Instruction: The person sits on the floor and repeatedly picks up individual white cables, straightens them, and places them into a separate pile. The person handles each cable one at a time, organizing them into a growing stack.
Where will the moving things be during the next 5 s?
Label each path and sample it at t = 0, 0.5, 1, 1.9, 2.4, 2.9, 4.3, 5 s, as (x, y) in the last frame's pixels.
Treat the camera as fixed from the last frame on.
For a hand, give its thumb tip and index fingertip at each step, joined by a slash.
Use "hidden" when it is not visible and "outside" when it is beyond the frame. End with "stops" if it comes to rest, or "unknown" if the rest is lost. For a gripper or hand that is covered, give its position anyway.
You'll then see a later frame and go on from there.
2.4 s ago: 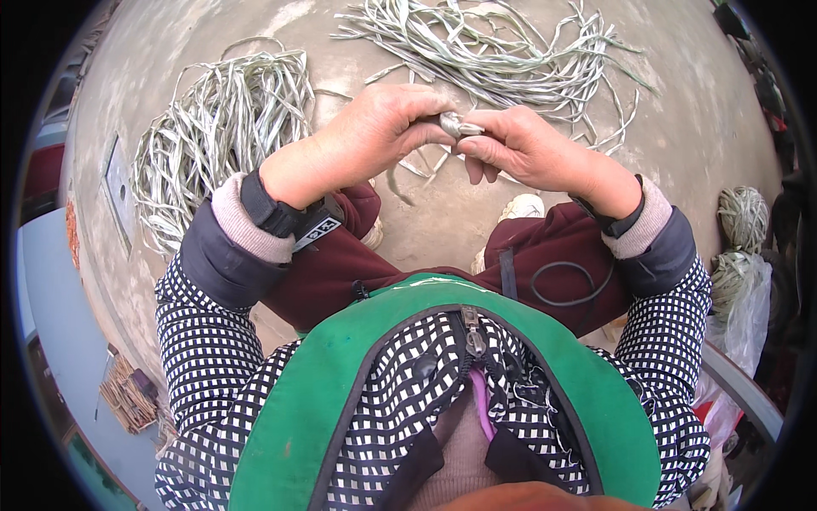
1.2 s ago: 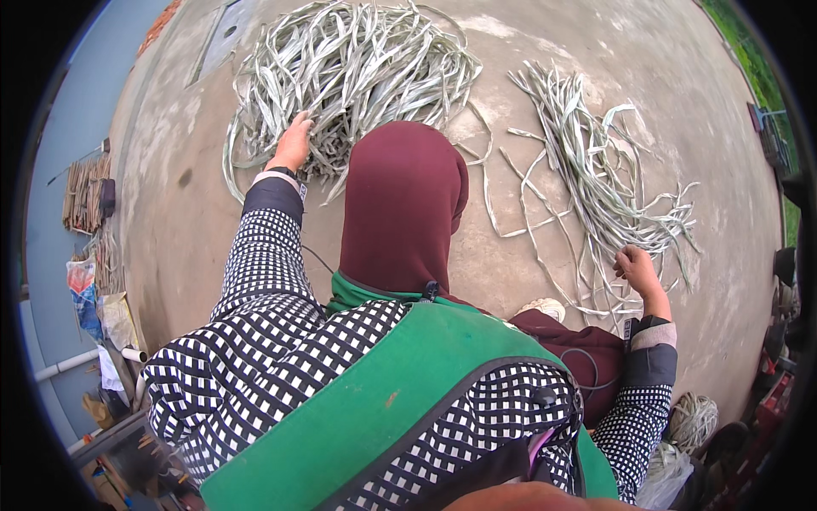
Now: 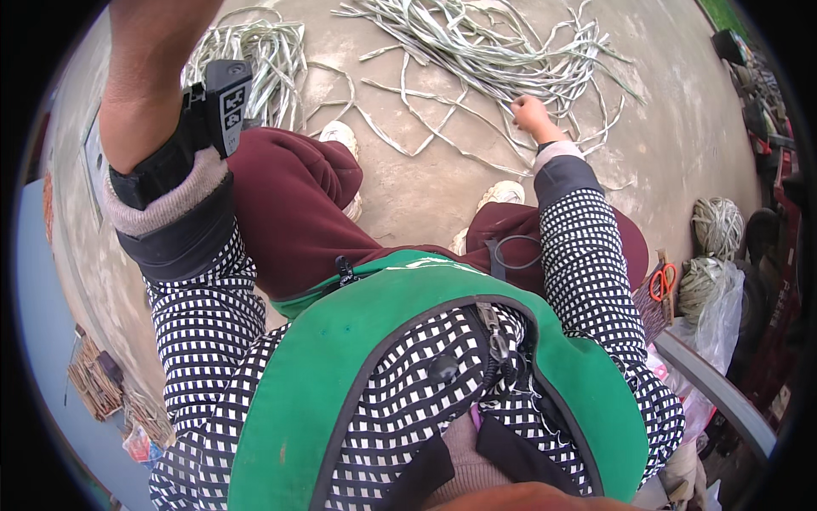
bunch of white cables: hidden hidden (444, 23) (486, 18) outside outside (481, 70) (486, 32)
right hand: (511, 102)/(511, 106) (486, 147)/(489, 143) (451, 34)/(453, 26) outside (481, 56)/(486, 69) (516, 58)/(518, 77) (485, 78)/(503, 68) (557, 39)/(530, 15)

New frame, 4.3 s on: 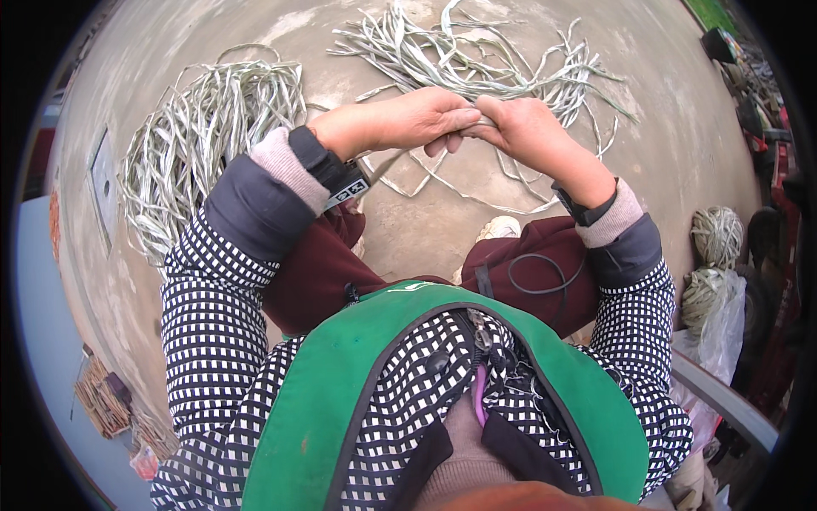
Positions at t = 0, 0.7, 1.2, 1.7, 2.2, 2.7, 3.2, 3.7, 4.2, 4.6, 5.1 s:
bunch of white cables: (465, 123) (466, 88) (474, 107) (480, 86) (475, 69) (463, 88) (470, 58) (473, 79) (462, 102) (458, 80) (466, 61)
left hand: (480, 117)/(459, 140) (455, 96)/(460, 89) (435, 110)/(460, 99) (449, 93)/(468, 71) (454, 65)/(486, 63) (468, 91)/(476, 104) (474, 63)/(478, 65) (476, 75)/(483, 85) (455, 107)/(465, 88) (453, 83)/(466, 66) (470, 70)/(476, 53)
right hand: (470, 129)/(486, 117) (530, 92)/(507, 66) (491, 121)/(497, 117) (503, 94)/(499, 108) (487, 107)/(488, 102) (478, 98)/(463, 64) (490, 71)/(477, 58) (489, 76)/(483, 80) (472, 91)/(469, 101) (472, 94)/(480, 77) (486, 66)/(484, 59)

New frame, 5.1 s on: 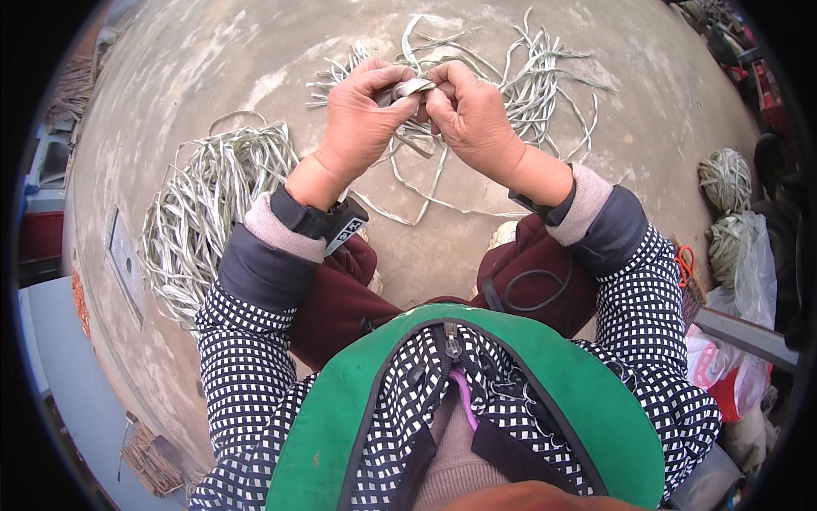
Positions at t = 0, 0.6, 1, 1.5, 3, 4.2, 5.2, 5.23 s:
bunch of white cables: (411, 91) (409, 86) (410, 86) (412, 90) (424, 128) (396, 153) (408, 195) (408, 200)
left hand: (417, 98)/(417, 80) (415, 97)/(421, 87) (417, 95)/(419, 83) (411, 86)/(429, 84) (427, 155)/(425, 129) (356, 146)/(351, 146) (388, 173)/(371, 172) (389, 179)/(371, 179)
right hand: (429, 90)/(427, 84) (429, 86)/(418, 82) (431, 84)/(424, 77) (426, 81)/(418, 78) (425, 137)/(431, 133) (449, 129)/(457, 181) (414, 180)/(420, 225) (412, 189)/(421, 232)

